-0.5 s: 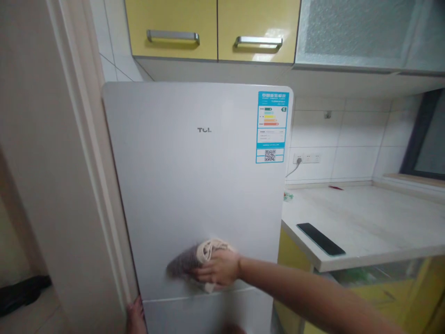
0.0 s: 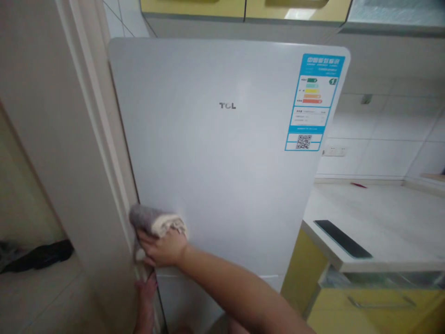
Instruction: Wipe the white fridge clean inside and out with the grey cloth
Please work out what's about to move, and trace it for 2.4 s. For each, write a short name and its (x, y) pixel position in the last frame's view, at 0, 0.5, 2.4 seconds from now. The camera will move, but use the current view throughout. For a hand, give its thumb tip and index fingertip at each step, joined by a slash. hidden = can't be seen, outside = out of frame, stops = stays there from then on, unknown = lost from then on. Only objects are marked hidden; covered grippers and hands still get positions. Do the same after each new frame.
grey cloth with cream edging: (156, 232) (186, 257) (200, 271)
right hand: (145, 258)/(143, 239) (188, 277)/(185, 271) (198, 304)/(195, 286)

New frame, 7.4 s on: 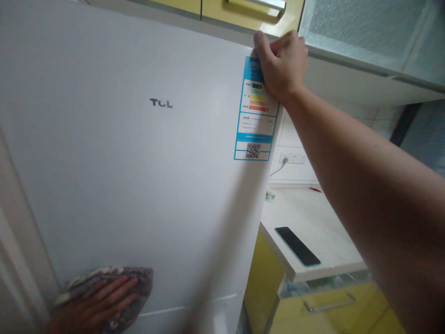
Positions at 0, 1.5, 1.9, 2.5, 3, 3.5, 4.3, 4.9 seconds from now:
grey cloth with cream edging: (111, 295) (113, 283) (165, 261) (234, 233) (125, 289) (101, 38) (153, 301) (71, 49)
left hand: (102, 318)/(137, 298) (120, 283)/(129, 268) unknown

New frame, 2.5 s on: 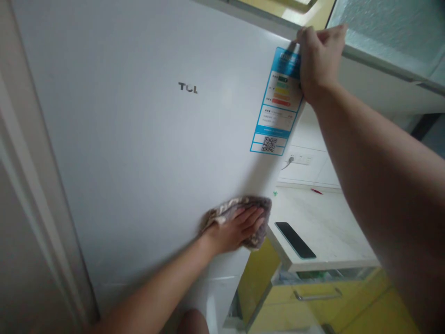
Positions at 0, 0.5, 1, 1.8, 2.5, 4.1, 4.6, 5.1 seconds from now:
grey cloth with cream edging: (240, 221) (136, 258) (140, 14) (159, 272) (111, 23) (129, 273) (89, 135) outside
left hand: (246, 234)/(260, 219) (142, 262)/(161, 254) (186, 49)/(167, 66) (161, 282)/(181, 272) (167, 59)/outside (157, 270)/(155, 235) (136, 143)/(74, 90) outside
right hand: (307, 33)/(304, 43) (303, 34)/(300, 51) (304, 28)/(301, 54) (307, 24)/(292, 59) (304, 18)/(300, 57) (309, 17)/(304, 41) (312, 16)/(307, 51) (306, 5)/(297, 63)

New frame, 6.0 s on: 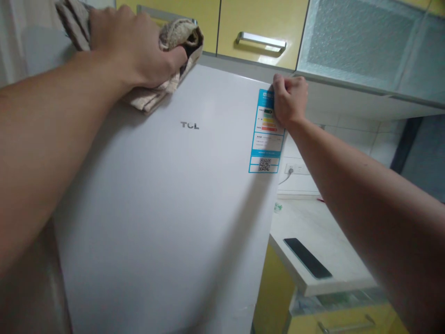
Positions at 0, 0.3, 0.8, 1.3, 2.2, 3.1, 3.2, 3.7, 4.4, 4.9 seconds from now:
grey cloth with cream edging: (146, 53) (143, 48) (140, 38) (128, 140) (113, 266) (121, 252) (122, 251) (123, 248) (142, 127) (206, 286)
white upper fridge door: (175, 209) (170, 216) (165, 222) (171, 216) (177, 210) (178, 201) stops

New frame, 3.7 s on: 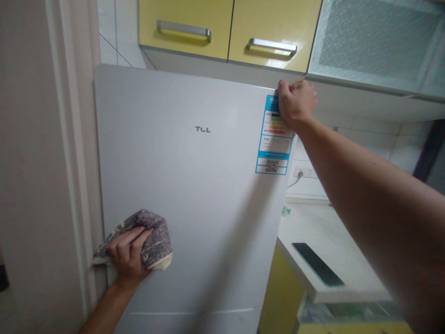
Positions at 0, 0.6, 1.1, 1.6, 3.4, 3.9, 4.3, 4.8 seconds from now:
grey cloth with cream edging: (140, 241) (161, 131) (214, 284) (125, 271) hidden hidden hidden (254, 236)
left hand: (155, 247)/(152, 231) (195, 134)/(173, 99) (223, 295)/(238, 284) (125, 292)/(154, 267) unknown

